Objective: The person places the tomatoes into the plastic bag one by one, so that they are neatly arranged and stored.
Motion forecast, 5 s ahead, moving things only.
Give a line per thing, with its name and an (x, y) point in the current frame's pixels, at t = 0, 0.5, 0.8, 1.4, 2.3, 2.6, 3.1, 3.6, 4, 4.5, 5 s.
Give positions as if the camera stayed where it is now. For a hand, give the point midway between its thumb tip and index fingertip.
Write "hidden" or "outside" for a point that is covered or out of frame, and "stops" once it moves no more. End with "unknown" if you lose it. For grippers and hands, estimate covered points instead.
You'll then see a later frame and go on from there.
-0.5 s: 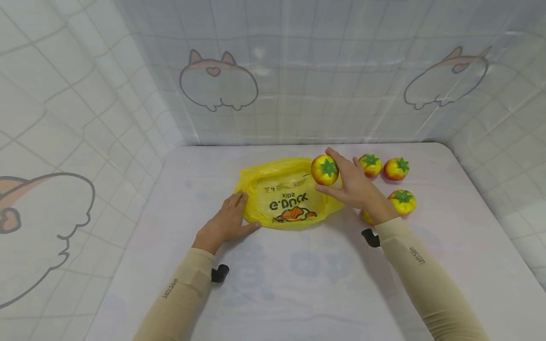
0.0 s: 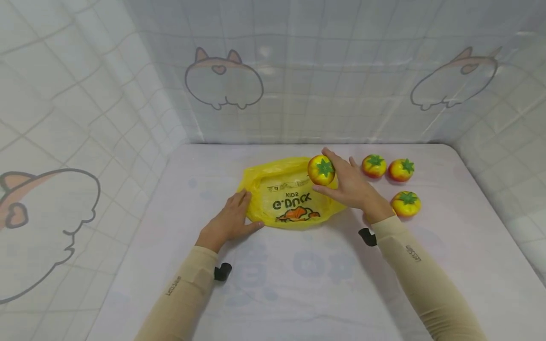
yellow-red tomato with green top: (321, 170) (313, 170) (303, 171) (294, 174) (281, 178) (277, 181) (273, 184) stops
right hand: (311, 169) (303, 169) (294, 170) unknown

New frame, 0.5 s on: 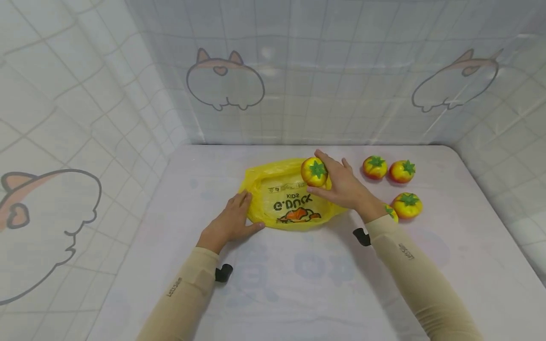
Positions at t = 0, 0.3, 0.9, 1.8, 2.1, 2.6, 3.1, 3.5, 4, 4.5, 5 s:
yellow-red tomato with green top: (314, 171) (305, 172) (295, 175) (282, 179) (278, 182) (274, 185) stops

